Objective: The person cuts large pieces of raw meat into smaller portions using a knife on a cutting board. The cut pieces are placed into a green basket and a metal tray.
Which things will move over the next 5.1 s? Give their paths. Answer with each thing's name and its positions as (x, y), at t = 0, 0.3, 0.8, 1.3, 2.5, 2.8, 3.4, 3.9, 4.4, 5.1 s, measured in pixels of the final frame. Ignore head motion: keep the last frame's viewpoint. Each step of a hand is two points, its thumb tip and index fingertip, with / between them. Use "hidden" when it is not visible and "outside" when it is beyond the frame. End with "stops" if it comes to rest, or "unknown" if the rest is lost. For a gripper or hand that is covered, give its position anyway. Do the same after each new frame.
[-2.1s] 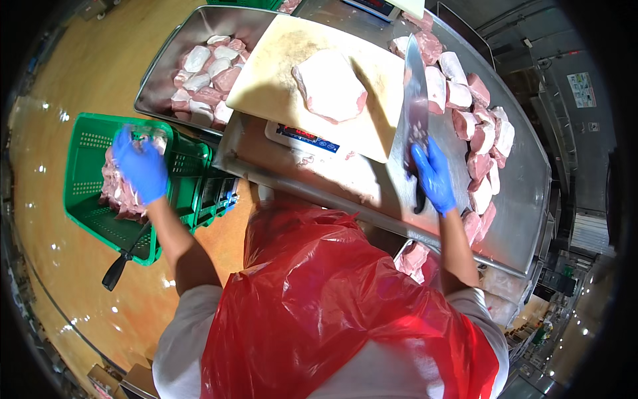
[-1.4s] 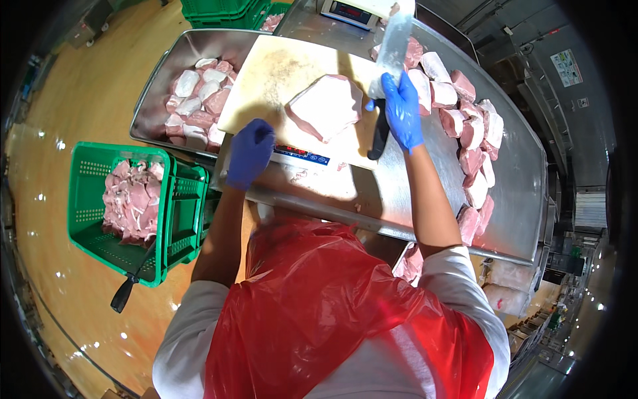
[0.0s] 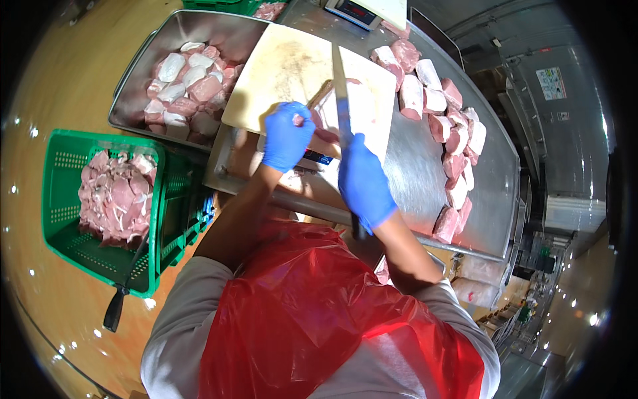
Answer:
large knife with black handle: (345, 130) (319, 131) (398, 178) (428, 141) (358, 135) (401, 138) (367, 140) (429, 133) (377, 148) (367, 194)
broad fat-capped pork chunk: (340, 110) (340, 110) (340, 110) (359, 117) (334, 101) (334, 101) (334, 101) (334, 101) (341, 111) (343, 112)
left hand: (311, 119)/(310, 112) (304, 122)/(302, 120) (99, 186)/(92, 180) (343, 132)/(332, 95) (280, 163)/(285, 153) (324, 145)/(326, 135) (303, 151)/(305, 145) (191, 96)/(187, 77) (320, 123)/(313, 98) (247, 132)/(246, 123)
right hand: (348, 158)/(351, 150) (322, 148)/(325, 141) (392, 202)/(399, 202) (418, 161)/(411, 153) (378, 148)/(378, 138) (413, 157)/(419, 154) (384, 149)/(375, 137) (420, 145)/(414, 141) (373, 170)/(377, 164) (381, 210)/(377, 202)

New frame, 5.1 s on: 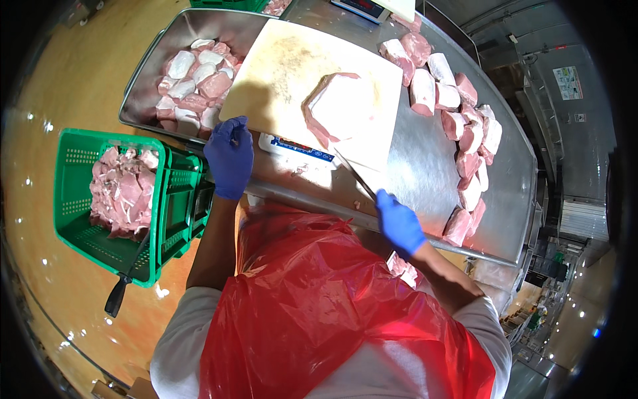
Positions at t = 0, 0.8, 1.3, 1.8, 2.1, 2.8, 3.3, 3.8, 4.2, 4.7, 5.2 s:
large knife with black handle: (370, 192) (317, 121) (409, 185) (431, 132) (364, 106) (439, 247) (401, 326) (428, 272) (448, 189) (417, 127) (403, 163)
pink pork loin piece: (458, 226) (458, 226) (458, 226) (458, 226) (458, 226) (458, 226) (454, 228) (440, 176) (353, 84) (338, 78) (338, 99)
left hand: (243, 127)/(242, 119) (306, 137)/(303, 136) (114, 182)/(105, 177) (274, 64)/(274, 52) (326, 89)/(319, 78) (442, 158)/(461, 143) (444, 228)/(459, 245) (441, 155)/(450, 160) (338, 165)/(350, 155) (353, 90)/(336, 47) (306, 149)/(308, 129)
right hand: (384, 210)/(380, 201) (337, 149)/(336, 136) (408, 207)/(413, 207) (424, 140)/(419, 129) (361, 108)/(357, 96) (433, 249)/(431, 243) (399, 322)/(396, 319) (421, 273)/(419, 271) (440, 198)/(436, 196) (408, 139)/(404, 136) (394, 181)/(392, 179)

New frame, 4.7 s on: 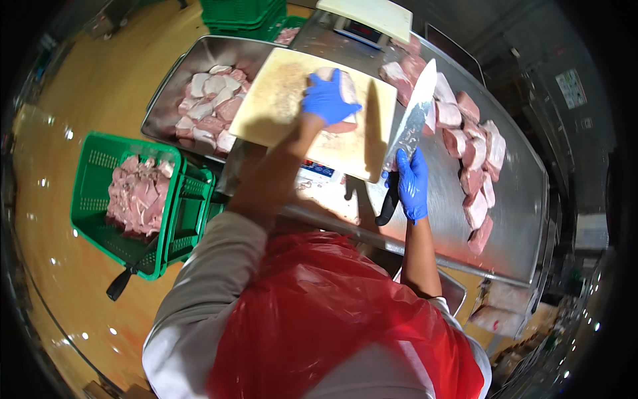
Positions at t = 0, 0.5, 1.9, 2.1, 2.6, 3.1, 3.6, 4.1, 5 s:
large knife with black handle: (407, 140) (398, 176) (328, 117) (352, 116) (385, 159) (370, 149) (331, 125) (356, 159) (321, 132)
pink pork loin piece: (336, 100) (333, 118) stops
left hand: (350, 110)/(334, 72) (305, 163)/(307, 145) (337, 161)/(335, 154) (335, 160)/(331, 154) (312, 171)/(312, 163) (197, 139)/(194, 125) (275, 133)/(279, 126) (310, 128)/(305, 117) (297, 164)/(297, 161)
right hand: (399, 151)/(396, 150) (389, 193)/(388, 192) (343, 133)/(347, 129) (359, 133)/(365, 130) (401, 168)/(399, 162) (362, 165)/(361, 165) (327, 148)/(335, 146) (353, 188)/(360, 178) (323, 160)/(331, 151)

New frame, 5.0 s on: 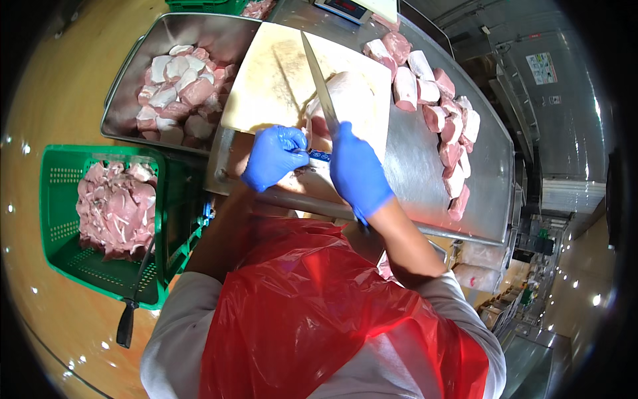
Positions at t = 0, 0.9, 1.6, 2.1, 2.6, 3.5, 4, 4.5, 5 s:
large knife with black handle: (331, 120) (410, 167) (415, 166) (344, 116) (373, 148) (397, 128) (292, 72) (383, 135) (360, 125)
pink pork loin piece: (342, 103) (342, 103) (347, 102) (339, 94) (339, 94) (336, 86) (323, 81) stops
left hand: (301, 154)/(301, 151) (118, 160)/(103, 146) (317, 125)/(340, 123) (308, 110)/(305, 105) (295, 116)/(293, 117) (322, 99)/(330, 75) (286, 139)/(287, 130) (270, 132)/(263, 120) (298, 111)/(294, 107)
right hand: (336, 150)/(343, 140) (400, 187)/(400, 191) (408, 187)/(407, 190) (349, 138)/(355, 133) (393, 164)/(391, 154) (394, 149)/(392, 150) (305, 93)/(311, 88) (402, 151)/(404, 143) (373, 141)/(377, 135)

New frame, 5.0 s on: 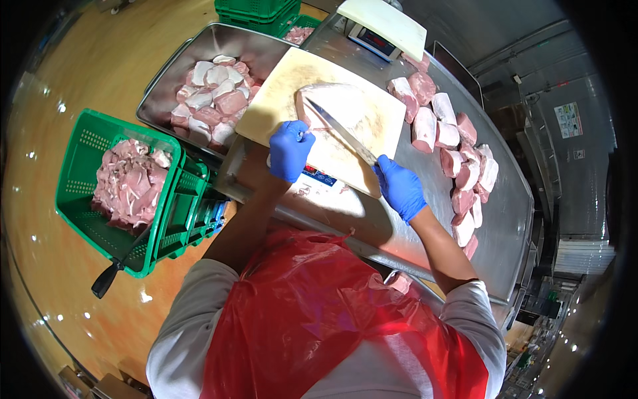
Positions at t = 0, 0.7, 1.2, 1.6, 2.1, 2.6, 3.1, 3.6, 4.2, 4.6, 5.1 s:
large knife with black handle: (365, 154) (369, 162) (402, 149) (445, 256) (405, 305) (425, 297) (445, 227) (442, 189) (407, 124) (358, 156) (328, 146)
pink pork loin piece: (331, 106) (331, 106) (346, 106) hidden hidden hidden hidden hidden hidden hidden hidden
long fat-capped pork loin piece: (424, 130) (424, 130) (424, 130) (424, 130) (416, 126) (405, 138) (405, 160) (334, 127) stops
left hand: (308, 132)/(306, 127) (275, 133)/(272, 133) (320, 122)/(336, 92) (281, 46)/(282, 21) (426, 138)/(417, 119) (417, 140)/(414, 131) (395, 160)/(394, 139) (294, 131)/(298, 124) (266, 112)/(267, 104) (250, 122)/(250, 111) (303, 150)/(301, 131)
right hand: (375, 170)/(380, 166) (387, 177)/(387, 169) (393, 168)/(394, 166) (434, 269)/(434, 269) (397, 310)/(395, 312) (417, 303)/(413, 303) (439, 235)/(436, 236) (430, 201)/(429, 200) (399, 124)/(399, 119) (353, 176)/(358, 177) (325, 168)/(332, 167)

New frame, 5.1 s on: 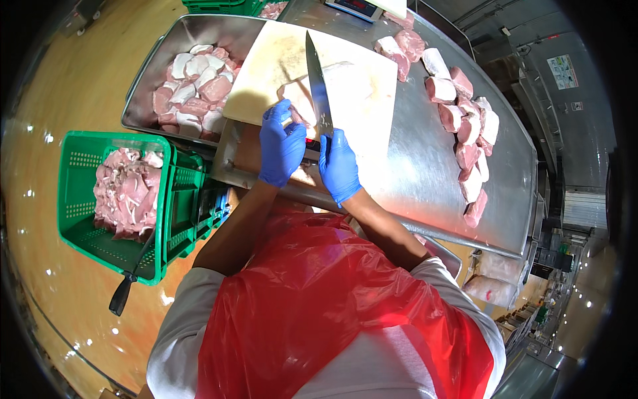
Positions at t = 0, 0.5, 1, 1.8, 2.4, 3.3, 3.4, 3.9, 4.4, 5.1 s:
large knife with black handle: (323, 115) (360, 184) (334, 129) (323, 157) (352, 183) (357, 119) (340, 116) (364, 135) (330, 130) (432, 123)
thin pink meat slice: hidden hidden (293, 109) (280, 121) (177, 138) hidden hidden hidden hidden hidden
left hand: (297, 123)/(292, 104) (290, 122)/(271, 103) (296, 107)/(282, 88) (280, 121)/(279, 104) (156, 147)/(153, 126) (307, 122)/(299, 102) (309, 125)/(301, 109) (305, 138)/(302, 132) (288, 142)/(284, 138) (298, 110)/(289, 83)
right hand: (323, 139)/(330, 136) (374, 201)/(376, 193) (342, 160)/(346, 150) (330, 189)/(337, 177) (367, 207)/(372, 194) (365, 143)/(369, 138) (353, 138)/(358, 130) (386, 150)/(372, 133) (354, 147)/(348, 133) (421, 146)/(420, 145)

